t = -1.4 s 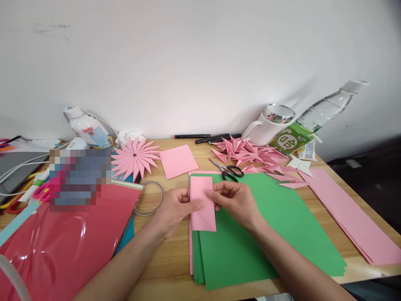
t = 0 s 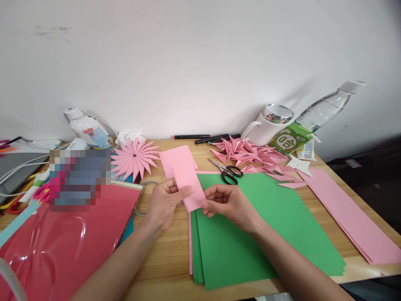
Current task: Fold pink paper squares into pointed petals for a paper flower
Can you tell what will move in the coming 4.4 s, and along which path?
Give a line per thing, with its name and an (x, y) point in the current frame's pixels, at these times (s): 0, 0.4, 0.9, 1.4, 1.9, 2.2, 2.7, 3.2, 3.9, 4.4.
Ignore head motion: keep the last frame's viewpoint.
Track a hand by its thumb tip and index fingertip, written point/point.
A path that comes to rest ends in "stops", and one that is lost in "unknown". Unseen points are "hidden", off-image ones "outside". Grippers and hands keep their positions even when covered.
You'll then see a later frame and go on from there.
creased pink paper square: (189, 188) (189, 187) (190, 187) (199, 198) (202, 204) (202, 205) (201, 208) (203, 206) (206, 200) (208, 195)
left hand: (197, 190)/(191, 183) (197, 189)/(191, 180) (198, 191)/(193, 181) (205, 199)/(202, 190) (202, 191)/(194, 205) (200, 192)/(199, 199) (192, 186)/(192, 199) (196, 187)/(184, 207) (208, 196)/(197, 217) (213, 206)/(212, 216)
right hand: (200, 205)/(203, 201) (200, 207)/(204, 200) (199, 204)/(204, 202) (204, 193)/(207, 194) (206, 194)/(212, 196) (207, 193)/(213, 197) (204, 194)/(211, 199) (206, 195)/(213, 198) (211, 187)/(216, 193) (213, 182)/(217, 188)

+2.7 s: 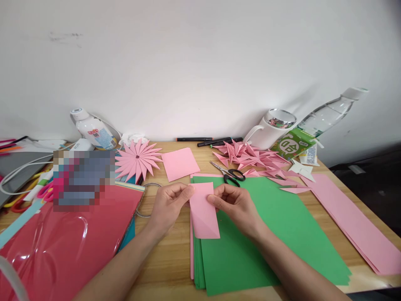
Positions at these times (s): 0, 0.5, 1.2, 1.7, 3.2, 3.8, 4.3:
creased pink paper square: (204, 211) (206, 209) (209, 203) (211, 198) (201, 191) stops
left hand: (196, 188)/(194, 202) (200, 189)/(187, 209) (211, 199)/(199, 219) (216, 209)/(214, 219) (200, 188)/(198, 202) (203, 190)/(200, 203) (203, 193)/(195, 206)
right hand: (207, 197)/(214, 202) (209, 197)/(216, 201) (214, 190)/(219, 196) (216, 185)/(219, 191) (205, 207)/(208, 203) (206, 210)/(210, 203) (204, 207)/(209, 201)

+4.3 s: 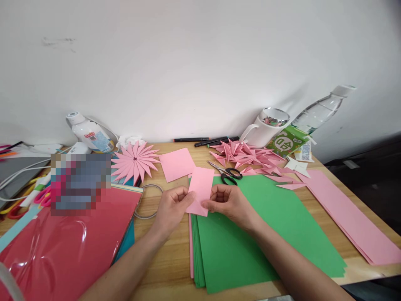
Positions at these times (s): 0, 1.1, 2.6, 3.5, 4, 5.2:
creased pink paper square: (200, 191) (203, 222) (203, 201) (205, 185) (207, 187) (204, 197)
left hand: (201, 192)/(194, 205) (200, 216)/(190, 224) (198, 194)/(197, 201) (210, 207)/(198, 174) (201, 195)/(204, 180) (192, 200)/(205, 194)
right hand: (202, 207)/(207, 200) (214, 188)/(212, 188) (215, 189)/(214, 193) (206, 193)/(205, 193) (206, 197)/(201, 193) (212, 183)/(210, 176)

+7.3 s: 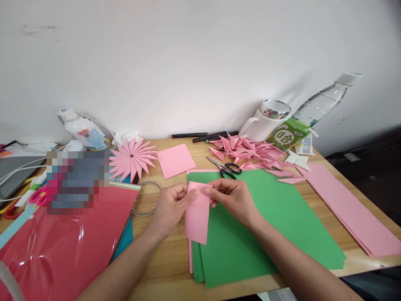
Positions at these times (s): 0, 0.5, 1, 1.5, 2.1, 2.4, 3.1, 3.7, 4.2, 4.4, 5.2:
creased pink paper square: (198, 212) (198, 212) (198, 207) (197, 206) (198, 207) (198, 207) (201, 203) (200, 204) (201, 206) (203, 221) (203, 213)
left hand: (202, 193)/(199, 199) (203, 194)/(200, 197) (209, 203)/(207, 201) (208, 203)/(205, 202) (207, 201)/(206, 204) (207, 202)/(206, 205) (206, 204)/(199, 200) (206, 203)/(200, 201) (207, 201)/(198, 209) (211, 212)/(195, 220) (205, 203)/(196, 214)
right hand: (202, 191)/(205, 193) (205, 198)/(205, 191) (206, 191)/(207, 189) (204, 189)/(207, 189) (205, 189)/(207, 189) (205, 190)/(207, 189) (208, 188)/(211, 187) (208, 187)/(211, 187) (204, 194)/(202, 187) (201, 207)/(199, 201) (204, 193)/(205, 193)

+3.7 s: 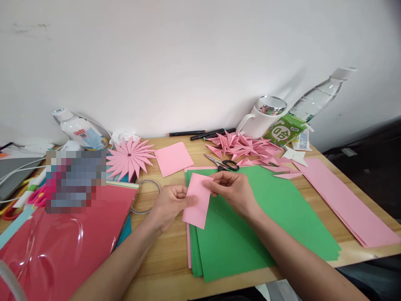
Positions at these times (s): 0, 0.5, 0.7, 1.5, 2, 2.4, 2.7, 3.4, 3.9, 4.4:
creased pink paper square: (197, 201) (198, 203) (200, 217) (200, 210) (207, 192) (200, 191) (195, 181) (196, 197) (196, 198) (199, 185)
left hand: (203, 199)/(197, 198) (204, 198)/(195, 206) (208, 208)/(192, 217) (202, 200)/(194, 211) (189, 194)/(189, 205) (198, 194)/(199, 183) (190, 182)/(188, 191) (191, 183)/(190, 197) (190, 182)/(191, 193) (195, 185)/(192, 179)
right hand: (205, 184)/(208, 184) (201, 191)/(200, 185) (198, 204)/(197, 198) (201, 190)/(202, 190) (214, 173)/(218, 182) (205, 178)/(204, 184) (203, 186)/(204, 188) (196, 193)/(203, 200) (196, 193)/(204, 201) (205, 176)/(206, 190)

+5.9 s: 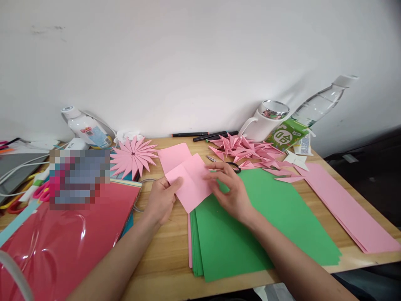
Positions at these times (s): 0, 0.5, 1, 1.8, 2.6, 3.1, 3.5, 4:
creased pink paper square: (190, 182) (190, 179) (195, 172) (205, 174) (205, 178) stops
left hand: (189, 177)/(188, 172) (185, 173)/(190, 166) (203, 194)/(202, 178) (201, 203)/(212, 196) (212, 212)/(216, 206) (213, 215)/(216, 207) stops
right hand: (212, 182)/(204, 180) (197, 200)/(197, 196) (203, 188)/(207, 190) (207, 188)/(212, 186) (220, 183)/(210, 183) (218, 187)/(206, 177) (216, 193)/(206, 177) (217, 194)/(207, 177)

